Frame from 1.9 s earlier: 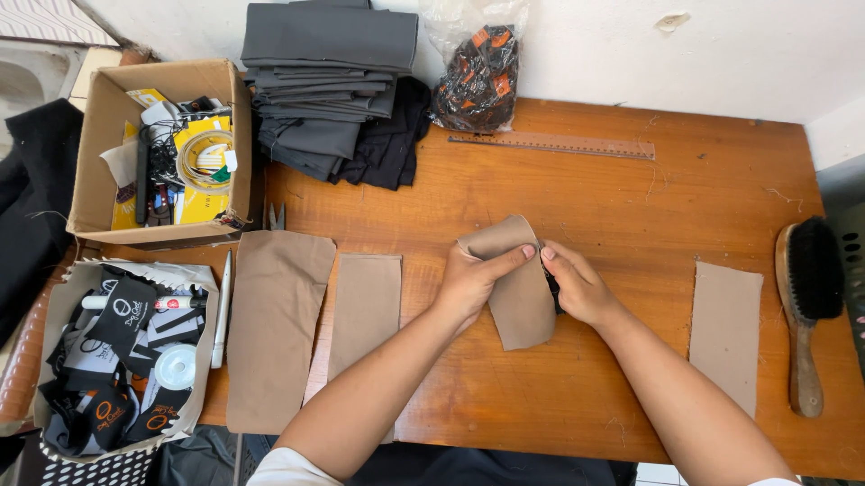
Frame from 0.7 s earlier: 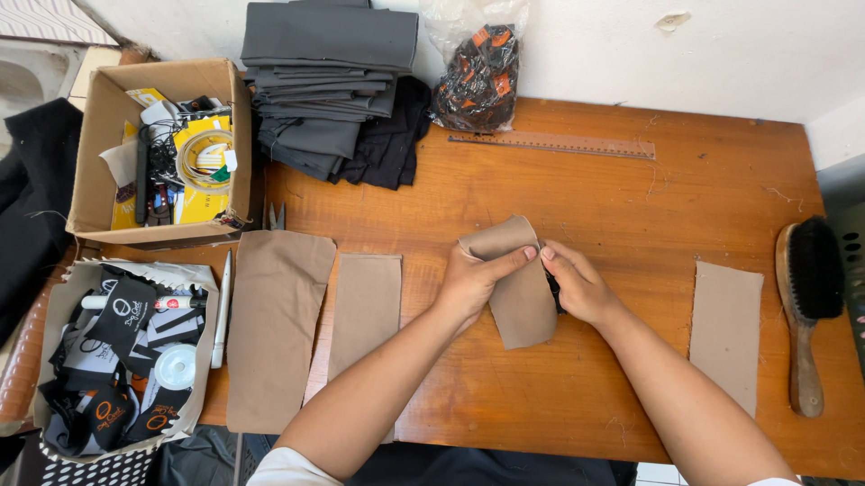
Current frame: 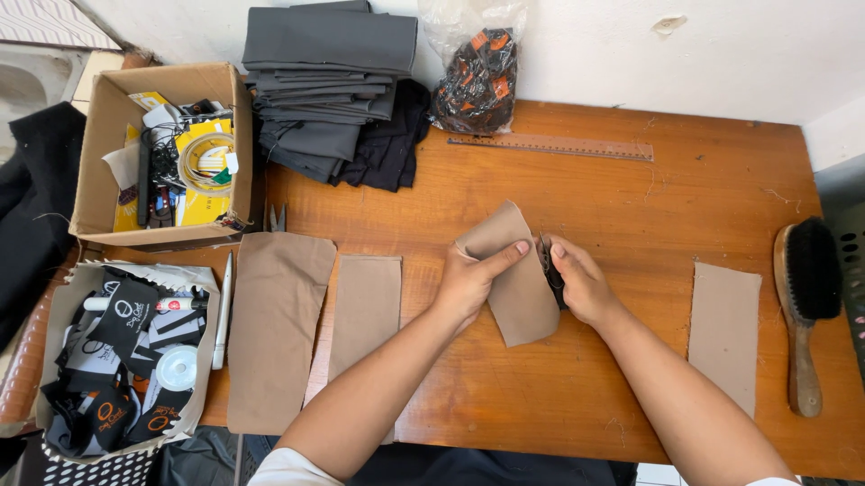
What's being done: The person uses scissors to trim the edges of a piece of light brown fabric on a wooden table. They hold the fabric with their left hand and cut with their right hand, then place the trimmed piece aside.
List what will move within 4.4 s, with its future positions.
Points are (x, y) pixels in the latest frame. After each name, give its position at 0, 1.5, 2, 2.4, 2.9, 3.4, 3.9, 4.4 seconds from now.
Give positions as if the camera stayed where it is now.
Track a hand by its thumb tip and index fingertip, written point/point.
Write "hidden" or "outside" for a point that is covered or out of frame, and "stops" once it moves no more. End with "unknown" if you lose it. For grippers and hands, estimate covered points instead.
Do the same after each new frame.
light brown fabric piece: (514, 275) (506, 252) (521, 258) (497, 236) (490, 237) (515, 235) (519, 229) (557, 298)
black thread snips: (549, 266) (567, 251) (575, 245) (568, 250) (561, 257) (589, 241) (625, 218) (600, 238)
left hand: (533, 247)/(522, 229) (482, 207)/(502, 195) (511, 231)/(518, 213) (474, 207)/(484, 191) (498, 231)/(491, 194) (453, 199)/(445, 185) (438, 196)/(438, 197) (529, 300)/(546, 283)
right hand: (546, 242)/(532, 267) (531, 253)/(542, 251) (539, 241)/(550, 238) (532, 257)/(545, 245) (529, 273)/(540, 259) (563, 257)/(565, 240) (592, 222)/(605, 204) (567, 263)/(560, 228)

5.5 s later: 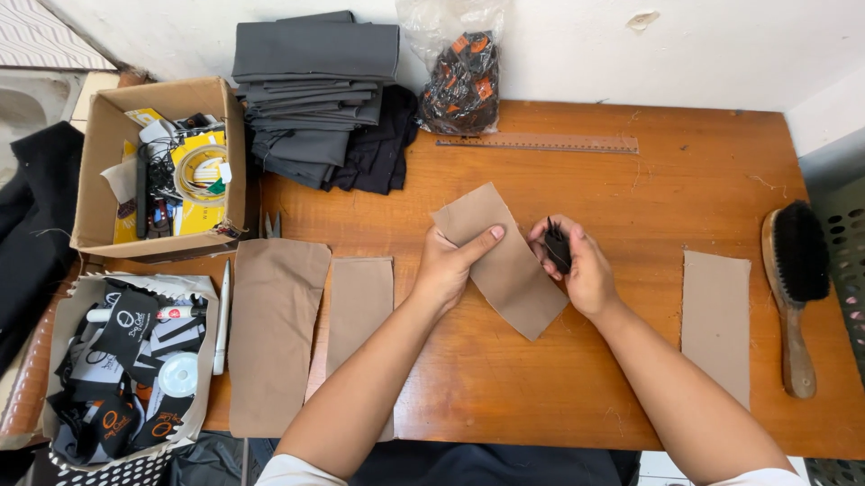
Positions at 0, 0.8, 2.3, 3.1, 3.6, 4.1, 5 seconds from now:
light brown fabric piece: (503, 262) (502, 284) stops
black thread snips: (557, 246) (530, 260) (533, 270) stops
left hand: (506, 230)/(493, 216) (515, 242)/(500, 234) stops
right hand: (578, 224)/(534, 235) (542, 251)/(517, 265) (545, 256)/(518, 263) (544, 256)/(517, 259) (543, 256)/(515, 256) (538, 257)/(509, 258) (536, 257)/(505, 256)

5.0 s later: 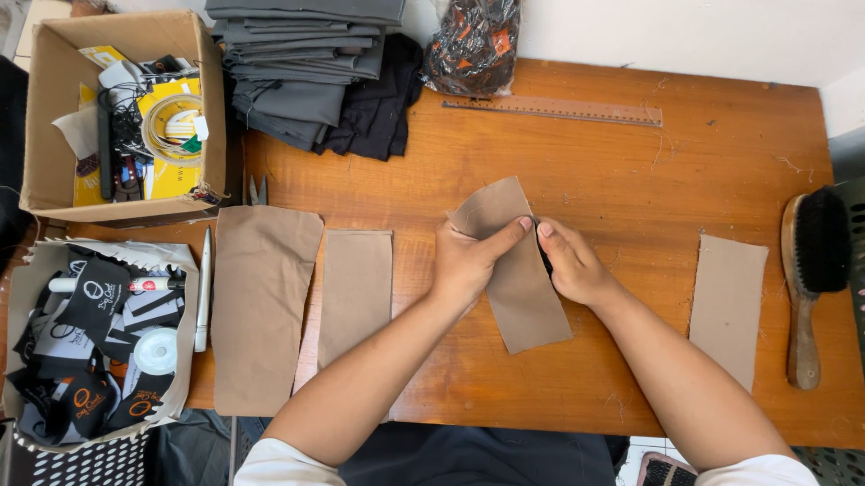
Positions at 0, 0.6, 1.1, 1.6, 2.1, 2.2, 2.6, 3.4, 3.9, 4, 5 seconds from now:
black thread snips: (542, 248) (542, 248) (543, 248) (543, 248) (544, 242) (543, 241) (542, 238) (540, 239) (542, 240) (541, 240) (560, 229)
left hand: (534, 220)/(519, 212) (534, 221)/(519, 212) (538, 223)/(521, 214) (536, 222)/(521, 213) (528, 214)/(513, 208) (523, 210)/(510, 209) (533, 212)/(522, 214) (531, 214)/(521, 213) (534, 215)/(523, 215) (531, 215)/(521, 215) (492, 192)/(501, 196)
right hand: (547, 236)/(513, 233) (550, 235)/(520, 240) (547, 232)/(513, 235) (546, 235)/(514, 235) (552, 226)/(517, 233) (550, 219)/(523, 244) (547, 222)/(513, 241) (554, 224)/(527, 239) (550, 225)/(520, 239) (551, 225)/(521, 238) (521, 242)/(547, 239)

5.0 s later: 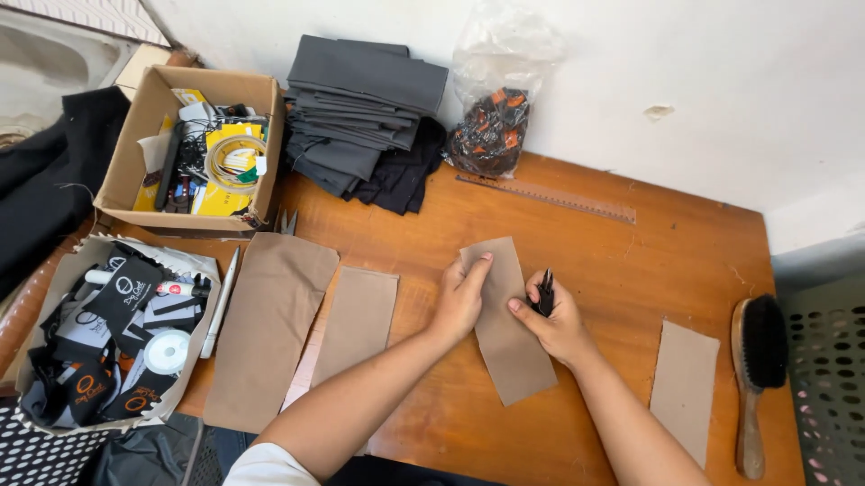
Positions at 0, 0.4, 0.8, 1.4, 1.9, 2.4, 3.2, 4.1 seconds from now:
light brown fabric piece: (504, 320) (509, 312) (508, 320) (501, 330) (505, 329) (511, 349) (502, 339) (490, 318)
black thread snips: (545, 294) (551, 287) (547, 289) (536, 296) (538, 290) (543, 308) (530, 299) (525, 291)
left hand: (491, 255)/(498, 260) (479, 241)/(455, 211) (488, 433)/(492, 431) outside/(326, 456) outside outside (397, 480)/(396, 482) outside
right hand: (511, 301)/(533, 302) (516, 294)/(540, 291) (510, 301)/(537, 297) (504, 307)/(529, 307) (507, 305)/(532, 304) (511, 322)/(537, 320) (496, 317)/(517, 308) (496, 296)/(512, 296)

